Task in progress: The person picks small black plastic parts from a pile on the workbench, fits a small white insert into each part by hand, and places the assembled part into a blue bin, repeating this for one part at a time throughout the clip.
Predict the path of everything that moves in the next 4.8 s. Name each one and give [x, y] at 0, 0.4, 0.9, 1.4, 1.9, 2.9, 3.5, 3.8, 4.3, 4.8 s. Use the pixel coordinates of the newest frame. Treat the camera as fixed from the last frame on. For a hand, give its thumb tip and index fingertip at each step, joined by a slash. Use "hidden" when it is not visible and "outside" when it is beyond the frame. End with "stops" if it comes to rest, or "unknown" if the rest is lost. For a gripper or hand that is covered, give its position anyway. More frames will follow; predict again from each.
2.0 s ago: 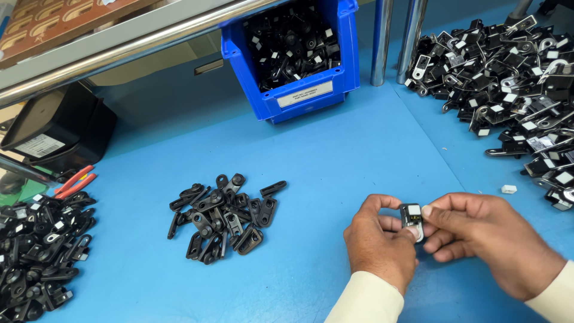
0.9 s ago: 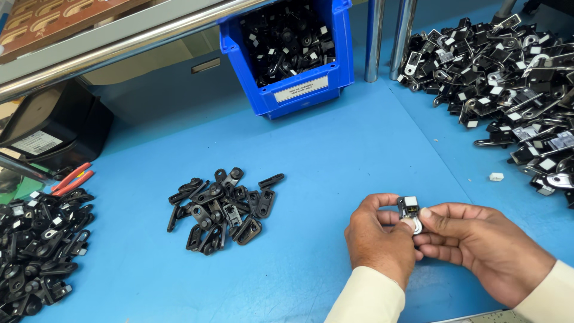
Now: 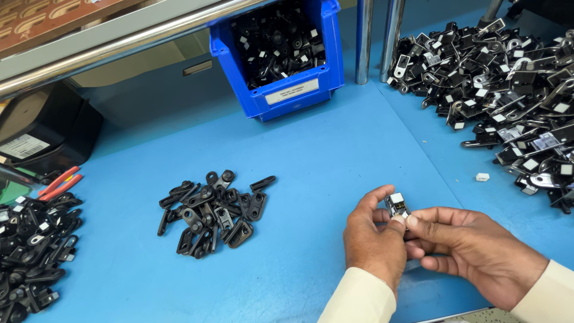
black plastic part with metal tab and white insert: [397, 208] [388, 205] [395, 204] [416, 204] [412, 202] [404, 197] [415, 197] [415, 207] hidden hidden
left hand: [399, 223]/[391, 194] [398, 212]/[384, 196] [408, 205]/[387, 195] [410, 199]/[400, 200] [417, 200]/[402, 199] [418, 199]/[398, 199] [416, 209]/[401, 186] [413, 217]/[410, 204] [353, 247]/[349, 240] [261, 180]/[253, 167]
right hand: [415, 223]/[407, 232] [417, 218]/[408, 211] [422, 211]/[415, 213] [435, 199]/[428, 203] [434, 204]/[426, 210] [424, 205]/[415, 209] [442, 193]/[430, 199] [437, 198]/[427, 207] [353, 75]/[352, 75] [437, 217]/[443, 224]

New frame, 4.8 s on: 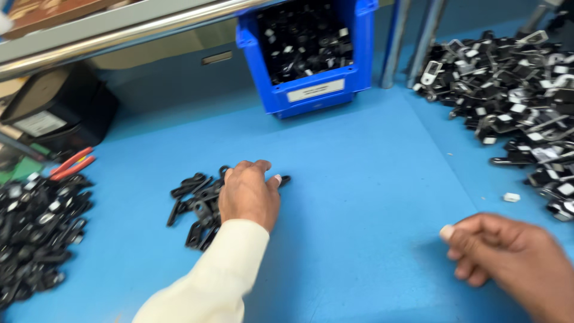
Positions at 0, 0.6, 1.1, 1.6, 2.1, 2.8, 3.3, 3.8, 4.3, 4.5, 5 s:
black oblong plastic cover: [283, 181] [380, 210] [387, 214] [387, 219] [390, 220] [401, 225] [432, 231] [434, 230] [432, 223] [428, 222] [418, 222]
metal tab with black and white insert: [511, 159] [511, 159] [507, 154] [446, 178] [440, 178] [434, 190] [444, 217] [440, 216] [439, 219] [437, 216] [424, 223]
left hand: [274, 179]/[267, 165] [378, 225]/[380, 203] [378, 216]/[367, 209] [378, 216]/[368, 203] [378, 212]/[368, 207] [387, 217]/[385, 219] [409, 218]/[409, 226] [416, 223]/[413, 224] [424, 234]/[415, 229] [426, 236]/[416, 224] [418, 228]/[408, 218]
right hand: [453, 234]/[458, 242] [507, 162]/[510, 138] [499, 165]/[497, 149] [443, 184]/[444, 173] [438, 188]/[441, 168] [433, 201]/[440, 183] [447, 233]/[444, 215] [439, 231]/[444, 214] [439, 232]/[441, 216] [436, 225]/[432, 212] [438, 217]/[429, 217]

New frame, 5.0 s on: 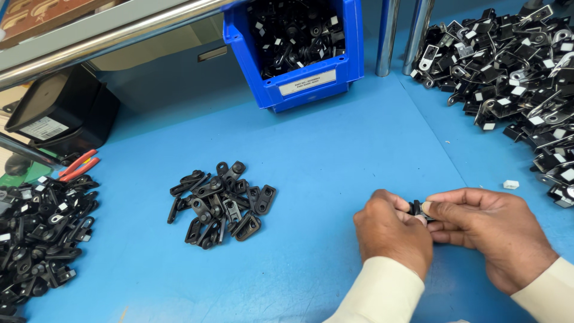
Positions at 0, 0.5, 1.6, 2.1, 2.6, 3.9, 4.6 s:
black oblong plastic cover: [415, 212] [411, 207] [409, 215] [409, 206] [420, 208] [427, 198] [430, 195]
metal tab with black and white insert: [419, 213] [412, 210] [408, 212] [408, 204] [417, 207] [428, 201] [430, 197]
left hand: [415, 217]/[405, 208] [412, 218]/[400, 204] [412, 223]/[403, 200] [413, 219]/[402, 197] [430, 218]/[404, 203] [432, 201]/[419, 199] [423, 198]/[418, 200]
right hand: [438, 205]/[430, 206] [431, 201]/[429, 197] [433, 232]/[426, 215] [435, 220]/[431, 219] [448, 212]/[441, 217] [453, 196]/[440, 210] [452, 195]/[442, 195]

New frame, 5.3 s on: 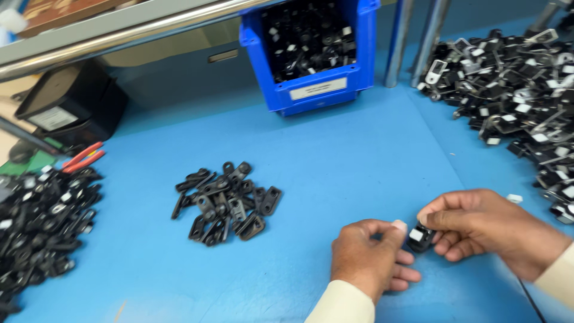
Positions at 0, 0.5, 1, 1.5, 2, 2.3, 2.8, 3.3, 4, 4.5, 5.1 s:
black oblong plastic cover: [270, 200] [270, 200] [274, 195] [333, 195] [392, 210] [399, 220] [427, 230] [427, 228] [426, 214] [419, 217] [417, 216]
metal tab with black and white insert: hidden hidden hidden [525, 118] [443, 187] [435, 189] [434, 219] [428, 223] [429, 212] [420, 216] [418, 217]
left hand: [400, 228]/[399, 236] [335, 236]/[339, 233] [268, 201]/[265, 190] [332, 194]/[324, 183] [379, 202]/[378, 207] [384, 210]/[380, 215] [405, 215]/[403, 223] [412, 220]/[407, 224] [424, 223]/[420, 209] [425, 221]/[404, 214] [416, 229]/[403, 206]
right hand: [425, 216]/[425, 224] [390, 168]/[386, 170] [527, 196]/[523, 189] [499, 124]/[509, 108] [435, 198]/[447, 176] [429, 200]/[437, 183] [446, 232]/[446, 216] [434, 235]/[439, 216] [440, 217]/[433, 209] [436, 213]/[431, 213] [447, 200]/[433, 204]

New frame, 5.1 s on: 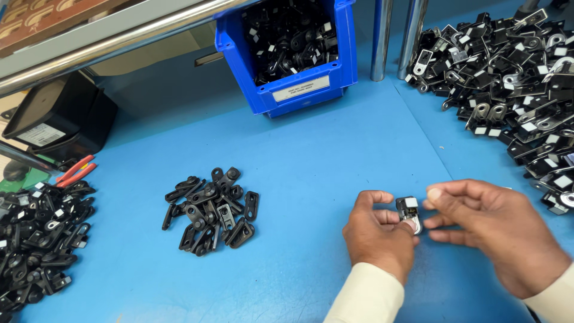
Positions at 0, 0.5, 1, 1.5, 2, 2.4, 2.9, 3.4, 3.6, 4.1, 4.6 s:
black oblong plastic cover: [408, 214] [418, 220] [415, 226] [417, 216] [416, 216] [418, 208] [416, 210] [423, 211] [418, 200] [413, 199] [408, 204]
metal tab with black and white insert: [411, 213] [419, 217] [418, 225] [418, 214] [418, 215] [418, 206] [414, 209] [423, 211] [417, 202] [415, 198] [411, 204]
left hand: [410, 225]/[395, 202] [426, 232]/[409, 210] [418, 240]/[407, 218] [421, 227]/[406, 207] [418, 227]/[405, 203] [423, 220]/[411, 193] [427, 209]/[399, 197] [425, 204]/[414, 200] [427, 199]/[409, 193] [410, 188]/[401, 195] [411, 199]/[398, 198]
right hand: [440, 193]/[427, 198] [433, 213]/[429, 229] [439, 225]/[436, 231] [449, 224]/[443, 232] [434, 230]/[426, 226] [439, 227]/[434, 234] [446, 221]/[439, 221] [446, 211]/[440, 220] [446, 202]/[439, 206] [448, 210]/[440, 203] [431, 223]/[425, 226]

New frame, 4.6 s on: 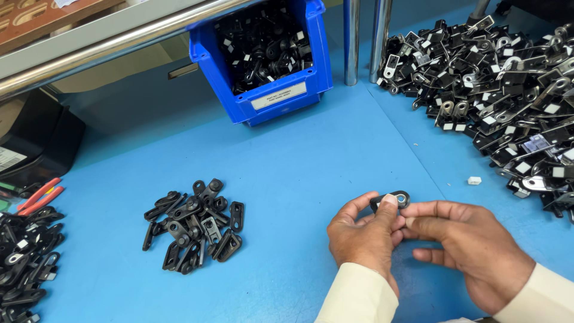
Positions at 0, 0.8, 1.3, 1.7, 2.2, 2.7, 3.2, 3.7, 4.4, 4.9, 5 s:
black oblong plastic cover: [390, 201] [397, 201] [407, 204] [325, 138] hidden hidden hidden hidden hidden hidden hidden
metal tab with black and white insert: [393, 200] [399, 200] [407, 204] [326, 137] hidden hidden hidden hidden hidden hidden hidden
black oblong plastic cover: [237, 216] [237, 216] [237, 216] [237, 216] [237, 216] [253, 184] [374, 229] [374, 223] [382, 229] [385, 233] [384, 233]
metal tab with black and white insert: hidden hidden hidden hidden hidden hidden [452, 112] [410, 157] [409, 161] [421, 163] [423, 165]
left hand: [392, 196]/[380, 195] [397, 196]/[387, 201] [391, 202]/[392, 203] [342, 225]/[346, 226] [227, 214]/[226, 211] [258, 197]/[254, 185] [368, 219]/[366, 219] [366, 214]/[361, 210] [370, 220]/[367, 226] stops
right hand: [412, 218]/[407, 221] [423, 210]/[418, 206] [430, 194]/[420, 198] [349, 133]/[342, 127] [410, 211]/[406, 207] [494, 185]/[490, 175] [448, 129]/[453, 95] [420, 164]/[430, 160] [407, 174]/[414, 157] [414, 172]/[417, 148] [418, 176]/[421, 152]

